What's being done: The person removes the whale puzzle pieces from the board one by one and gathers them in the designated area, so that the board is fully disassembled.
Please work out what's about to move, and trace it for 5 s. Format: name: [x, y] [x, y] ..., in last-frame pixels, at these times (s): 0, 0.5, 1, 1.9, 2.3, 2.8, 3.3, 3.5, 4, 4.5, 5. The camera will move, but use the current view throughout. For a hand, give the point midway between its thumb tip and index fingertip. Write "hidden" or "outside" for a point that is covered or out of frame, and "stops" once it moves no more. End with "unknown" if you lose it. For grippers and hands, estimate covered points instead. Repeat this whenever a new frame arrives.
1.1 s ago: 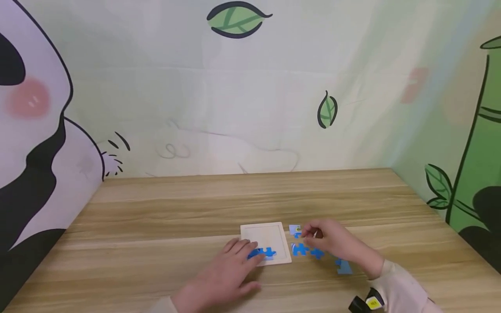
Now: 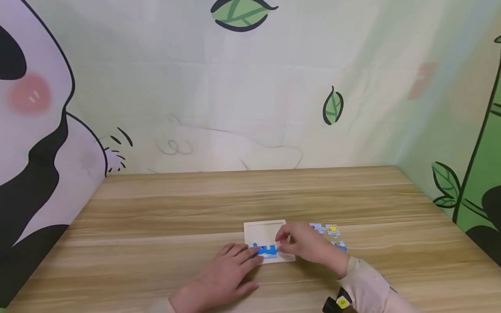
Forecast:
blue and white whale puzzle edge piece: [269, 252] [268, 252] [268, 251] [272, 247] [277, 242] [289, 240] [300, 244] [306, 248] [316, 253] [324, 262] [324, 265]
right hand: [273, 238] [271, 240] [270, 239] [271, 235] [277, 231] [287, 229] [297, 233] [303, 235] [312, 240] [318, 249] [318, 252]

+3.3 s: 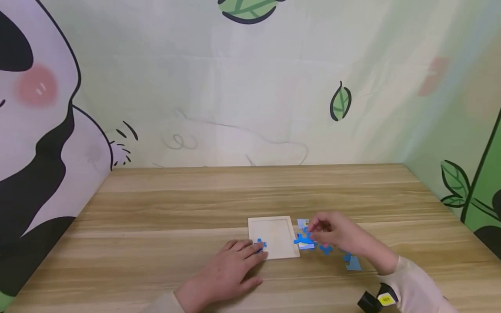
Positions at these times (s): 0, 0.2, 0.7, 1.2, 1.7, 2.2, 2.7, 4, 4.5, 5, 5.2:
blue and white whale puzzle edge piece: [305, 241] [312, 245] [322, 251] [329, 260] [329, 262] stops
left hand: [261, 257] [261, 257] [261, 257] [261, 257] [261, 257] [261, 258] [262, 258] [252, 245] stops
right hand: [302, 230] [308, 232] [317, 237] [323, 246] [322, 249] [321, 250] [319, 242] [276, 229] [263, 232] [258, 236] [259, 236]

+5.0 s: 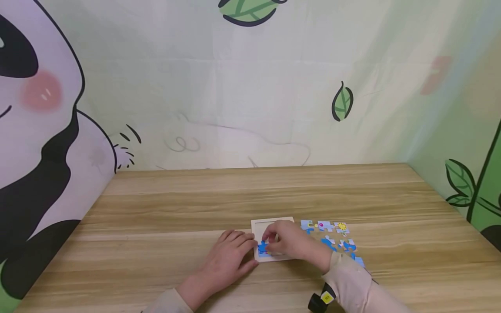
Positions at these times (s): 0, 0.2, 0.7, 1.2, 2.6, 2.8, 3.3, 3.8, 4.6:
blue whale puzzle corner piece: [263, 249] [263, 249] [263, 248] [265, 247] [290, 241] [294, 244] [305, 251] [312, 259] [317, 266]
right hand: [261, 238] [262, 237] [261, 235] [262, 233] [285, 228] [288, 230] [297, 236] [303, 242] [306, 248]

